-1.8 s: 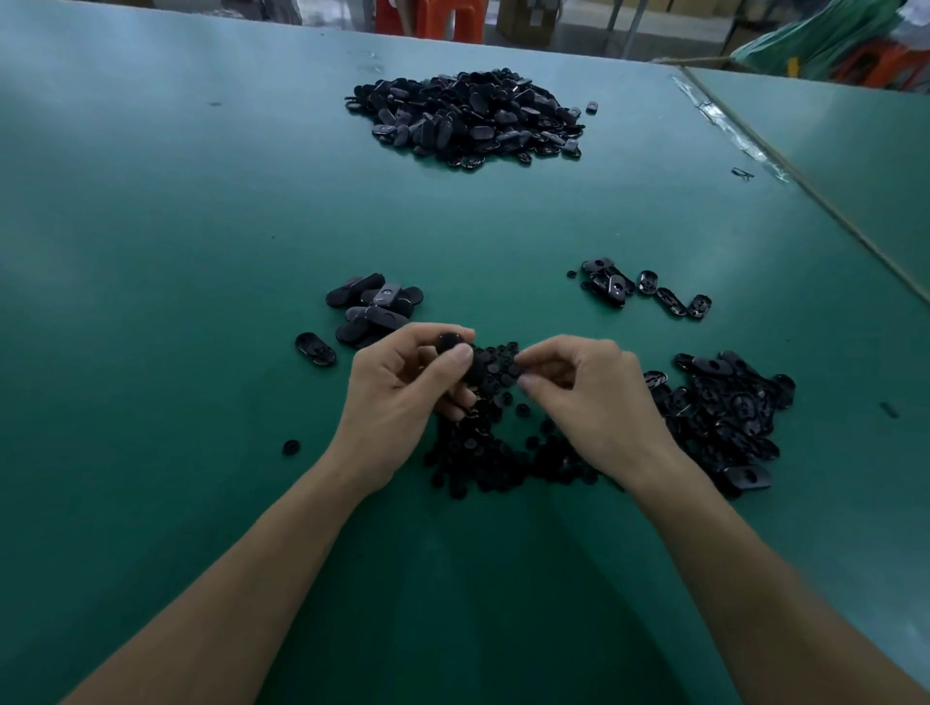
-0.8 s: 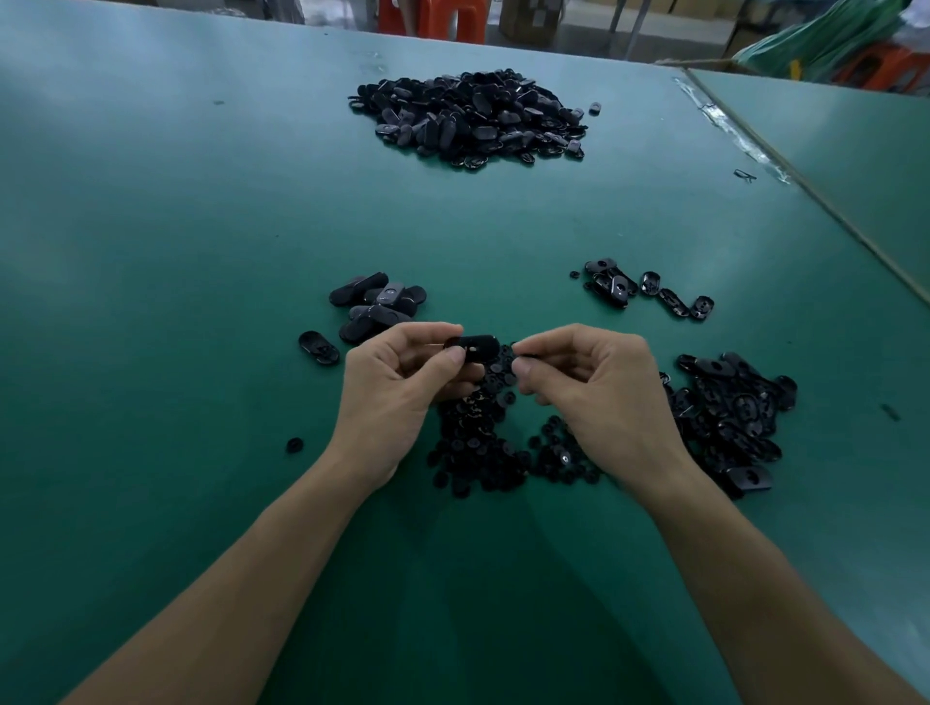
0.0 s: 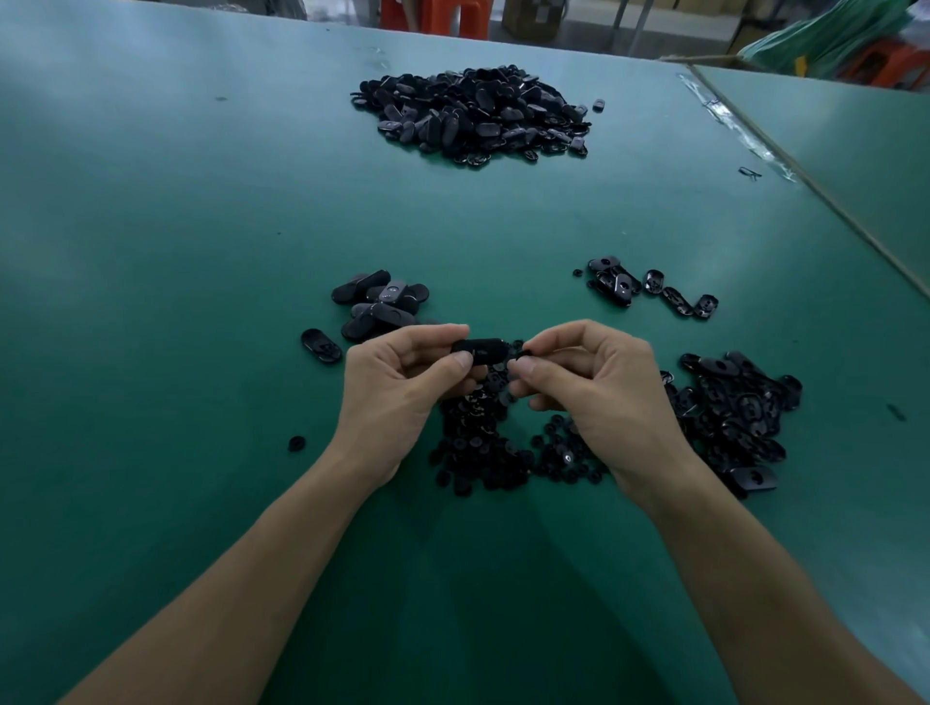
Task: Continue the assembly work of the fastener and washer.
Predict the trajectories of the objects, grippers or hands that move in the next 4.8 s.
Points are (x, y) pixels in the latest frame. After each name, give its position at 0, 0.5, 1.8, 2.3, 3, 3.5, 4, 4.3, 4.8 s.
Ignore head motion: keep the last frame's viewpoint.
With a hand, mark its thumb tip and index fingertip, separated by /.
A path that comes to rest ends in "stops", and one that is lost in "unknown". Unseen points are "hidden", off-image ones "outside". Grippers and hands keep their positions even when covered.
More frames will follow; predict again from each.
black oval plastic fastener: (481, 350) (478, 353) (486, 372) (482, 371) (443, 331) (400, 297) stops
black oval plastic fastener: (618, 282) (618, 282) (618, 282) (618, 282) (618, 284) (618, 284) (543, 328) (494, 364) (487, 363)
small black round washer: (517, 353) (494, 354) hidden hidden hidden hidden hidden hidden hidden
left hand: (467, 359)/(467, 334) (467, 365)/(469, 344) (484, 374)/(477, 357) (484, 383)/(482, 362) (432, 333)/(433, 318) (403, 327)/(356, 286) (472, 348)/(465, 320) (479, 362)/(476, 354) (479, 368)/(478, 346)
right hand: (514, 364)/(528, 355) (494, 363)/(502, 360) (493, 384)/(491, 369) (496, 375)/(494, 372) (610, 292)/(601, 262) (615, 292)/(620, 272) (534, 347)/(525, 317) (503, 378)/(505, 355) (505, 368)/(501, 359)

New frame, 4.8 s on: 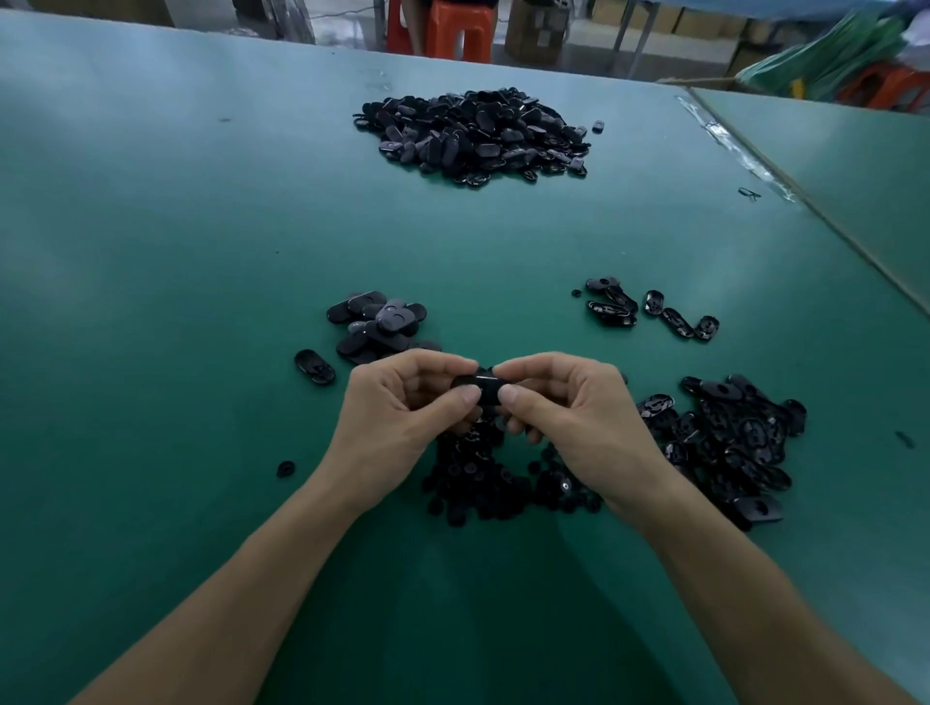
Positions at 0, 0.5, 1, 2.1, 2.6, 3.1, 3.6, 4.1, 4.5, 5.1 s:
black oval plastic fastener: (481, 388) (484, 383) (454, 373) (473, 374) (464, 377) (463, 381) (464, 383) (449, 378) (466, 384) (468, 390)
small black round washer: hidden hidden (495, 425) (497, 373) (477, 371) hidden hidden hidden hidden hidden
left hand: (474, 393)/(473, 370) (482, 390)/(486, 369) (469, 377)/(467, 355) (448, 362)/(452, 350) (459, 385)/(456, 367) (463, 393)/(461, 373) (468, 397)/(466, 377) (462, 382)/(454, 363) (465, 388)/(460, 363) (471, 398)/(465, 379)
right hand: (501, 392)/(496, 383) (502, 379)/(502, 360) (494, 427)/(494, 420) (496, 379)/(497, 376) (482, 376)/(483, 375) (486, 385)/(478, 385) (485, 386)/(477, 387) (475, 385)/(460, 370) (482, 393)/(472, 374) (487, 394)/(481, 391)

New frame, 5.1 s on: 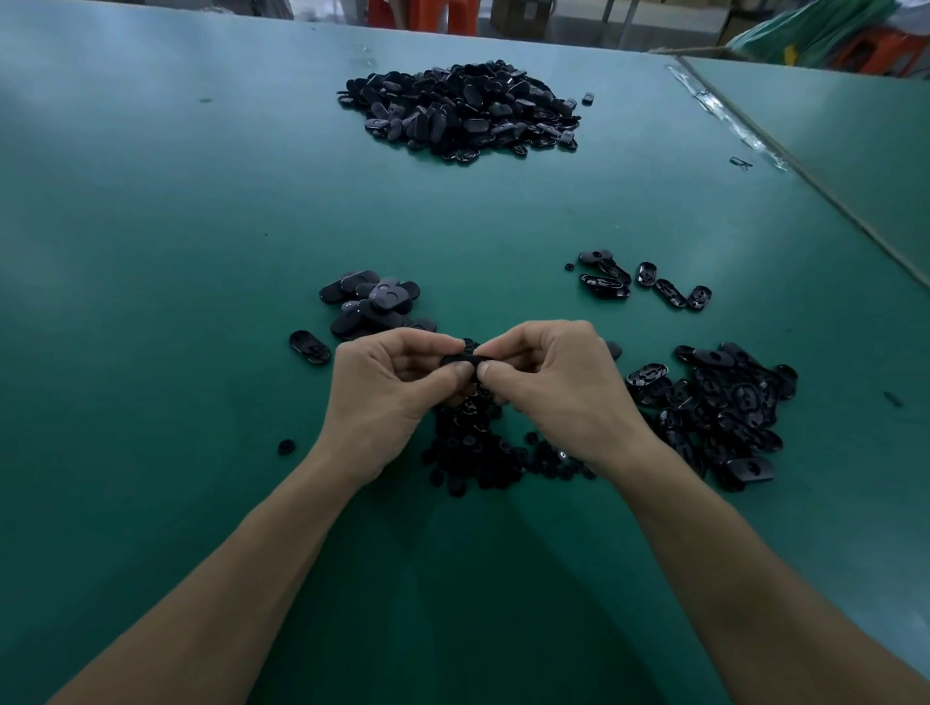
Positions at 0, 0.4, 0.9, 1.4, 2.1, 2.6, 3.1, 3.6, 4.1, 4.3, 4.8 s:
black oval plastic fastener: (464, 362) (425, 325) (373, 312) stops
black oval plastic fastener: (613, 350) (603, 342) (594, 335) (478, 355) (453, 349) (457, 343) (455, 347) (455, 350) (455, 352) (447, 348) (460, 350)
small black round washer: hidden hidden hidden hidden (519, 366) (509, 349) (470, 348) hidden hidden hidden hidden
left hand: (466, 371)/(460, 352) (417, 328)/(413, 315) (400, 328)/(353, 279) (486, 366)/(480, 335) (451, 342)/(437, 330) (439, 338)/(443, 322) (451, 352)/(451, 331) (456, 363)/(456, 337) (462, 365)/(461, 347) (467, 357)/(460, 339) (460, 356)/(458, 338)
right hand: (482, 366)/(477, 363) (565, 331)/(559, 306) (590, 339)/(615, 344) (488, 358)/(473, 338) (522, 361)/(521, 369) (520, 348)/(499, 341) (476, 348)/(468, 346) (477, 351)/(466, 344) (474, 351)/(471, 356) (473, 347)/(456, 353) (473, 363)/(464, 342)

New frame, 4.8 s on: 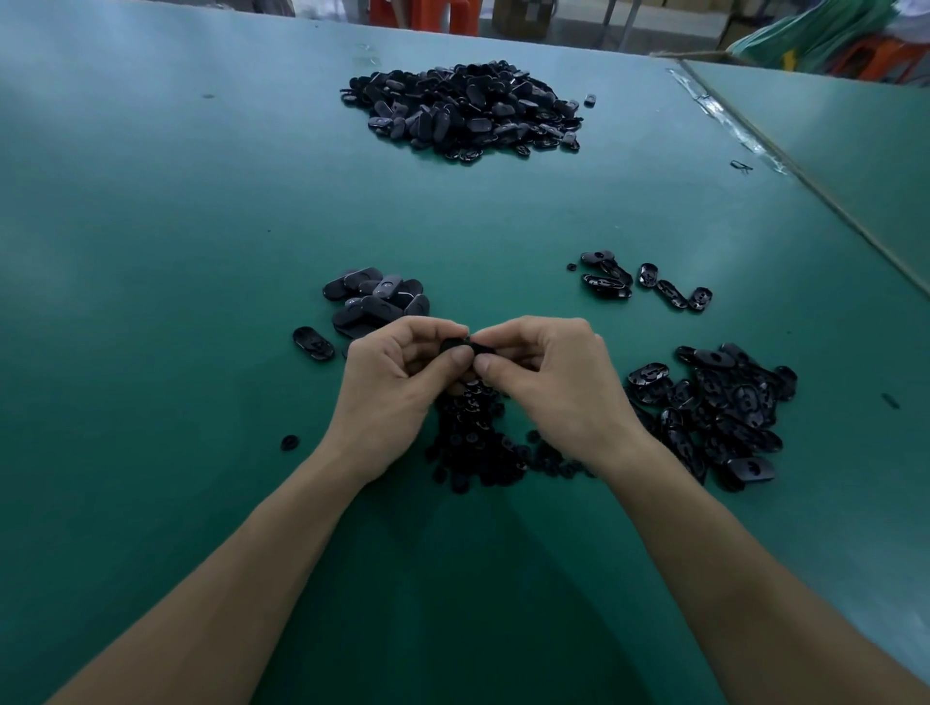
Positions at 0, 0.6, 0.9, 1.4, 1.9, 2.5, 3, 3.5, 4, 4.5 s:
black oval plastic fastener: (465, 347) (467, 350) (462, 357) (398, 299) stops
black oval plastic fastener: (604, 285) (604, 285) (604, 285) (597, 284) (599, 296) (512, 336) (474, 353) (475, 344) (466, 336) (469, 348)
small black round washer: hidden hidden hidden hidden hidden hidden hidden hidden (503, 390) (483, 341)
left hand: (465, 354)/(463, 336) (471, 367)/(470, 337) (469, 365)/(461, 348) (393, 318)/(391, 295) (412, 327)/(401, 294) (480, 357)/(474, 326) (471, 353)/(468, 341) (454, 346)/(458, 332) (450, 339)/(453, 325) (462, 357)/(463, 334)
right hand: (478, 360)/(469, 340) (486, 357)/(477, 352) (480, 360)/(468, 352) (615, 299)/(602, 274) (600, 300)/(604, 295) (529, 349)/(513, 329) (494, 358)/(488, 353) (498, 356)/(493, 344) (504, 390)/(498, 384) (487, 346)/(480, 334)

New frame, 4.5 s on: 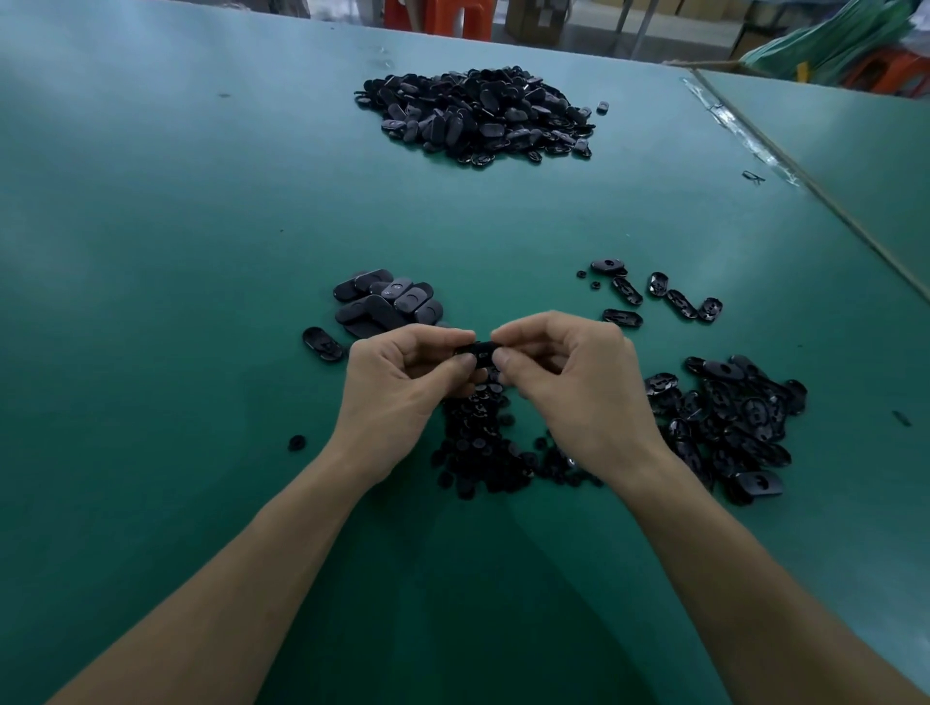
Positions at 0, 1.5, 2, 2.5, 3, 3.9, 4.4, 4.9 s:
black oval plastic fastener: (480, 353) (456, 347) (473, 351) (477, 353) (472, 354) (456, 341) (462, 349) (452, 348)
right hand: (497, 351)/(490, 339) (489, 355)/(468, 339) (479, 363)/(472, 329) (489, 365)/(482, 349) (492, 358)/(481, 349) (478, 346)/(468, 341) (485, 348)/(473, 343) (477, 353)/(463, 340)

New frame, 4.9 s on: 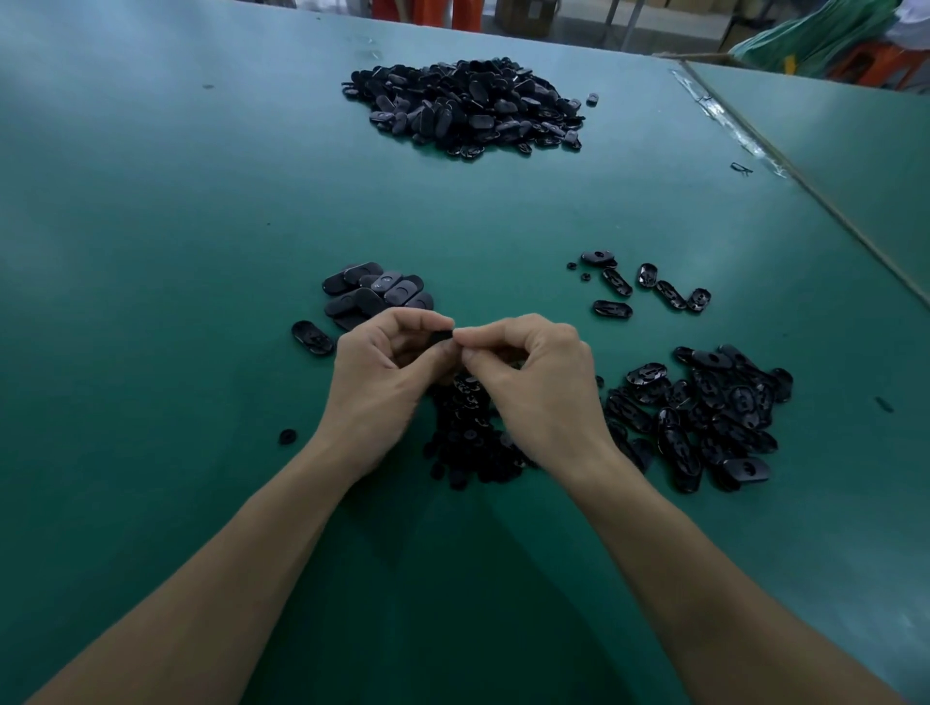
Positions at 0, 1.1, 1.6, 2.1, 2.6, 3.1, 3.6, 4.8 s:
black oval plastic fastener: (442, 339) (458, 351) (461, 350) (417, 301) (423, 305) stops
black oval plastic fastener: (612, 308) (612, 308) (612, 308) (612, 308) (586, 303) (483, 341) (464, 330) (470, 340)
left hand: (458, 347)/(451, 331) (462, 357)/(456, 342) (466, 361)/(459, 344) (410, 318)/(410, 292) (427, 326)/(424, 296) (479, 362)/(480, 336) (448, 337)/(453, 316) (458, 353)/(457, 331)
right hand: (467, 345)/(454, 331) (475, 354)/(471, 347) (475, 354)/(470, 346) (591, 320)/(585, 286) (593, 306)/(582, 275) (496, 336)/(500, 331) (522, 348)/(518, 328) (496, 336)/(487, 328)

